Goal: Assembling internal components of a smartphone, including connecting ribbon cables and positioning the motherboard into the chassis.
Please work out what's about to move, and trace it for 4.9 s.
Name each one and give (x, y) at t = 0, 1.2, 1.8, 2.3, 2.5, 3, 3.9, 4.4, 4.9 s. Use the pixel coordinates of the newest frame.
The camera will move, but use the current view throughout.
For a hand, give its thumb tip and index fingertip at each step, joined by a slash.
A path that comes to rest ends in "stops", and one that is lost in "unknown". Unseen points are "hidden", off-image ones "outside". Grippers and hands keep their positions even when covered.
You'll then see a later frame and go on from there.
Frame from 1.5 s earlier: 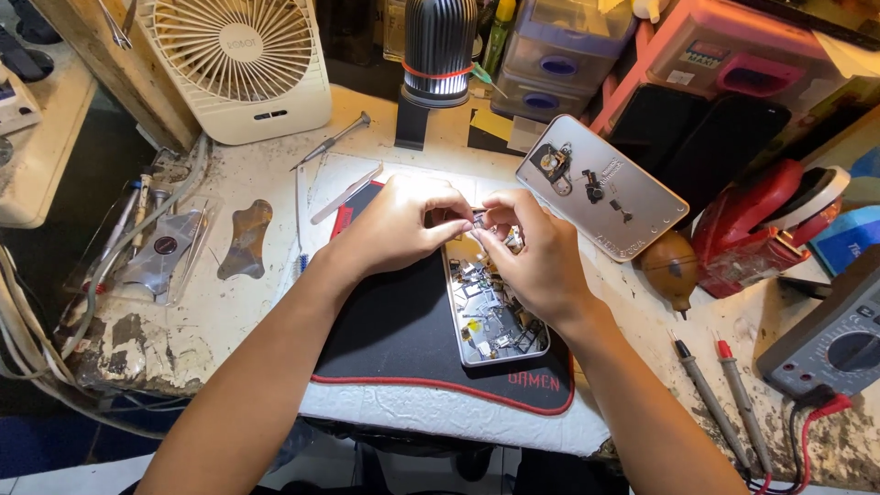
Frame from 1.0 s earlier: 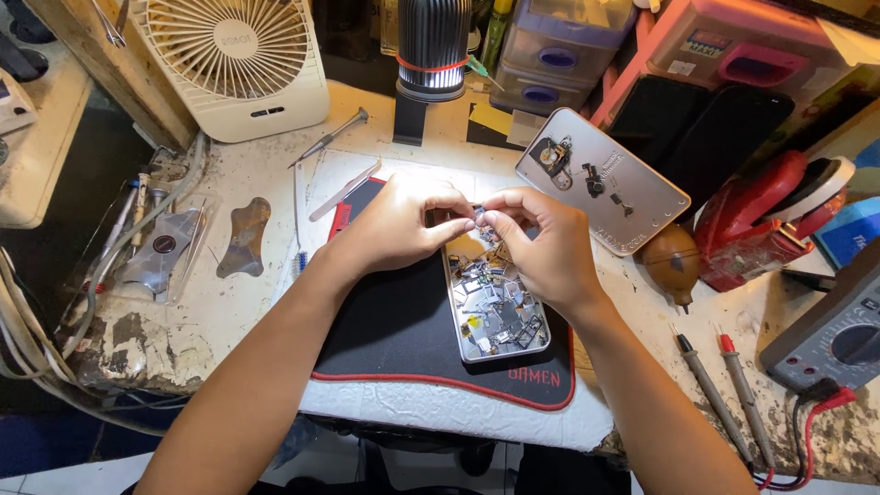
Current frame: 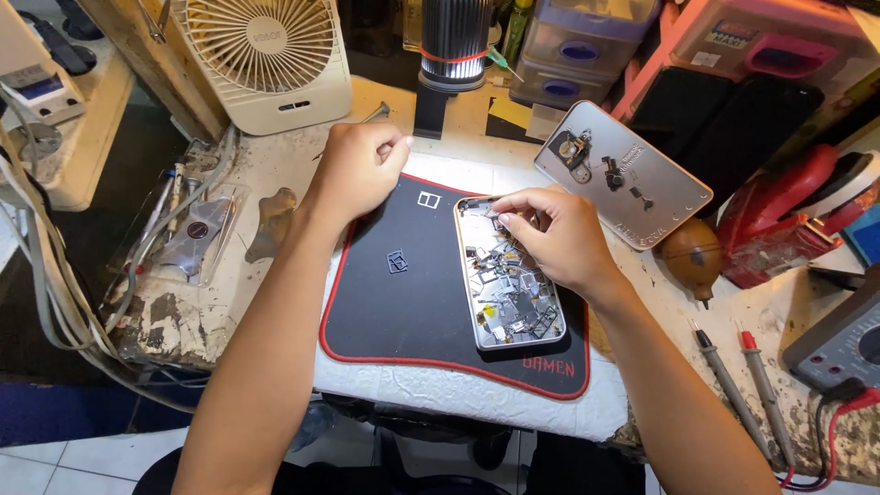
left hand: (401, 141)/(395, 163) (426, 157)/(425, 180) (428, 162)/(426, 182) (428, 162)/(426, 183) (427, 161)/(426, 183) (427, 161)/(424, 185) (431, 161)/(429, 179) (463, 208)/(472, 207) (464, 199)/(468, 210)
right hand: (510, 219)/(497, 207) (477, 254)/(475, 247) (509, 231)/(503, 221) (482, 253)/(480, 247) (500, 222)/(493, 224) (502, 235)/(487, 216) (481, 231)/(482, 219) (489, 208)/(483, 204) (489, 205)/(485, 185)

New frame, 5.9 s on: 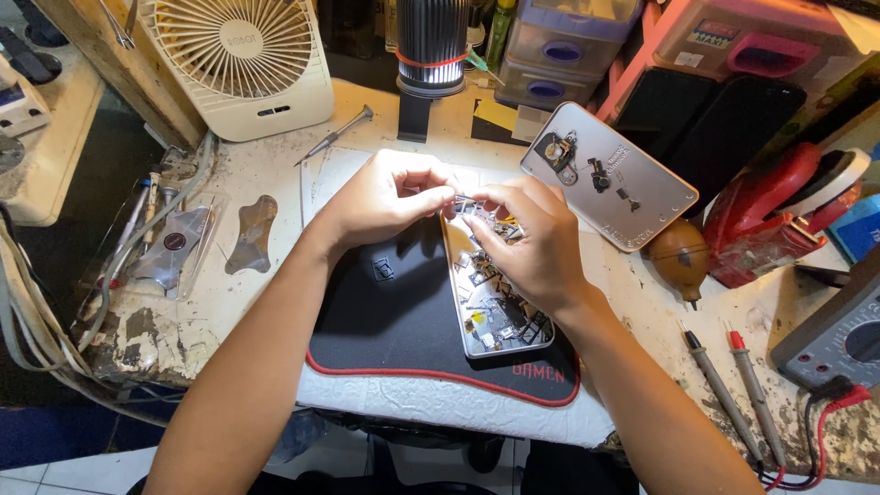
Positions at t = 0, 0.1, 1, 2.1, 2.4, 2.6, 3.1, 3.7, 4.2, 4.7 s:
left hand: (450, 194)/(462, 205) (455, 201)/(462, 207) (454, 198)/(459, 208) (450, 230)/(453, 227) (455, 217)/(456, 217) (452, 200)/(457, 200) (437, 186)/(444, 187) (449, 154)/(461, 155) (453, 159)/(462, 162) (468, 209)/(478, 205)
right hand: (469, 215)/(469, 195) (471, 214)/(471, 198) (469, 215)/(464, 196) (530, 232)/(509, 228) (529, 244)/(501, 238) (533, 241)/(502, 230) (551, 210)/(527, 204) (543, 224)/(510, 221) (518, 216)/(510, 214) (540, 181)/(523, 178)

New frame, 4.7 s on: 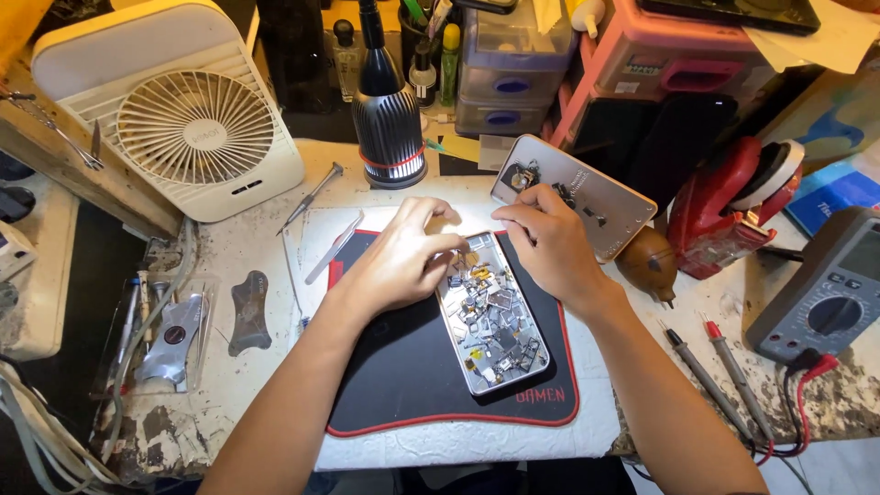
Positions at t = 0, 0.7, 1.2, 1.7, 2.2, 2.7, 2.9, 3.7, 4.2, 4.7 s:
left hand: (450, 257)/(459, 251) (441, 250)/(439, 248) (437, 246)/(437, 245) (434, 242)/(434, 240) (446, 269)/(445, 263) (445, 266)/(442, 255) (446, 266)/(444, 254) (446, 270)/(453, 268) (430, 252)/(441, 249) (444, 273)/(443, 266)
right hand: (512, 217)/(496, 217) (511, 233)/(499, 236) (515, 247)/(493, 250) (495, 243)/(488, 242) (492, 251)/(488, 245) (495, 253)/(483, 253) (484, 278)/(484, 263) (499, 274)/(497, 269) (485, 274)/(484, 271) (468, 285)/(469, 272)

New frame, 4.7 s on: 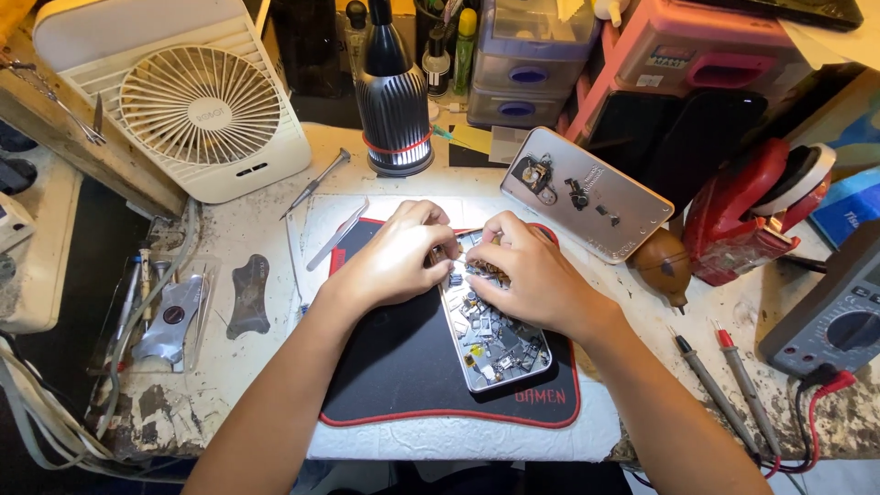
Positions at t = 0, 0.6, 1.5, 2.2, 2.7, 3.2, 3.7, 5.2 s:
small thin metal phone part: hidden hidden hidden hidden hidden (449, 238) (458, 244) (481, 262)
left hand: (448, 267)/(447, 260) (453, 243)/(451, 241) (456, 286)/(451, 279) (428, 239)/(431, 237) (425, 225)/(431, 210) (447, 236)/(454, 230) (450, 240)/(458, 233) (477, 262)/(479, 263)
right hand: (472, 280)/(473, 267) (486, 255)/(490, 253) (501, 234)/(497, 231) (504, 231)/(499, 229) (509, 232)/(503, 226) (501, 241)/(493, 233) (499, 239)/(493, 235) (493, 260)/(487, 261)

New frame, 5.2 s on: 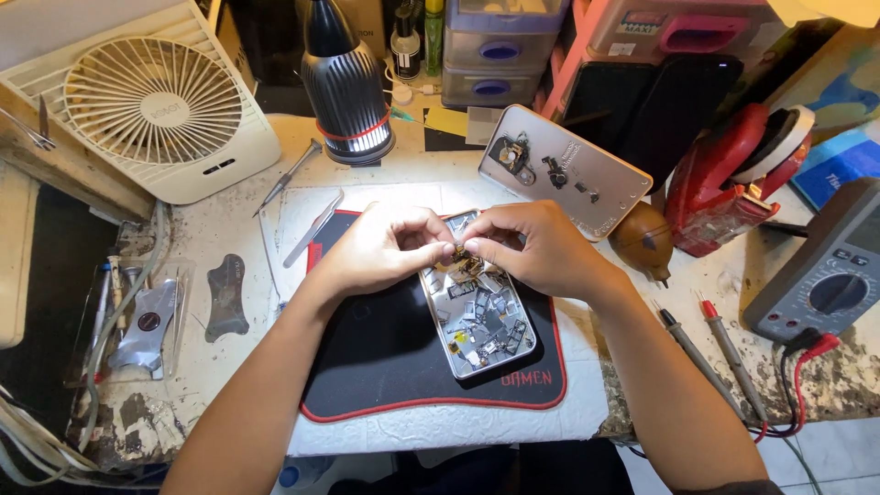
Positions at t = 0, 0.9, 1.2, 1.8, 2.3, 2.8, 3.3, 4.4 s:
left hand: (454, 249)/(456, 249) (427, 235)/(426, 231) (429, 232)/(426, 226) (439, 268)/(451, 266) (428, 264)/(450, 265) (422, 251)/(442, 245) (421, 249)/(441, 250) (432, 246)/(450, 246)
right hand: (469, 246)/(463, 248) (487, 242)/(480, 233) (467, 285)/(464, 266) (506, 238)/(487, 246) (511, 239)/(484, 254) (513, 269)/(473, 284) (521, 248)/(482, 255) (516, 226)/(491, 225)

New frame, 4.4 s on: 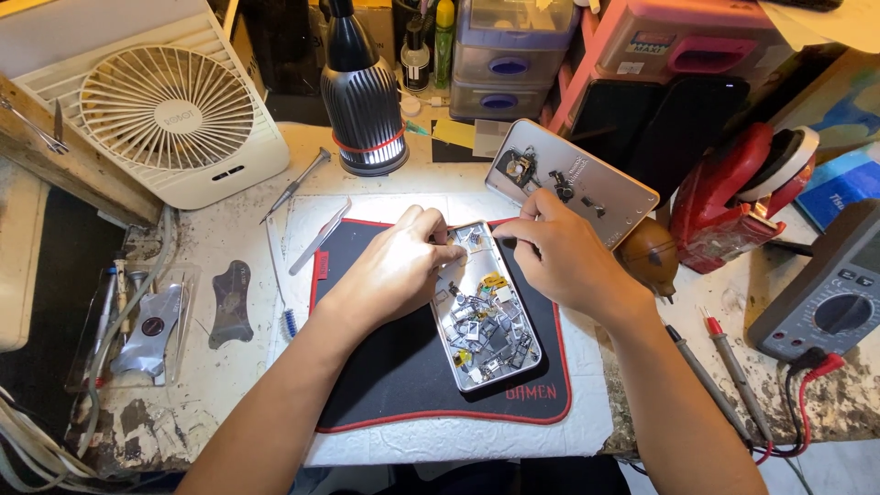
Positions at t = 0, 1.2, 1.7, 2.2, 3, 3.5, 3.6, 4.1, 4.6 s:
silver SIM card tray: hidden hidden hidden hidden (384, 243) (384, 243) (388, 240) (446, 244) (452, 237)
rose gold SIM card tray: hidden (467, 243) (465, 248) (463, 234) (478, 228) (474, 233) (476, 231) (467, 244) (472, 237)
left hand: (439, 256)/(458, 256) (440, 250)/(435, 245) (447, 244)/(440, 250) (451, 226)/(452, 233) (382, 186)/(395, 179) (380, 245)/(375, 242) (383, 242)/(373, 247) (446, 236)/(451, 238) (441, 229)/(459, 221)
right hand: (524, 239)/(499, 236) (503, 248)/(490, 251) (500, 248)/(487, 249) (480, 237)/(474, 228) (488, 229)/(486, 222) (483, 236)/(481, 228) (487, 232)/(489, 229) (477, 243)/(480, 247) (481, 244)/(478, 242)

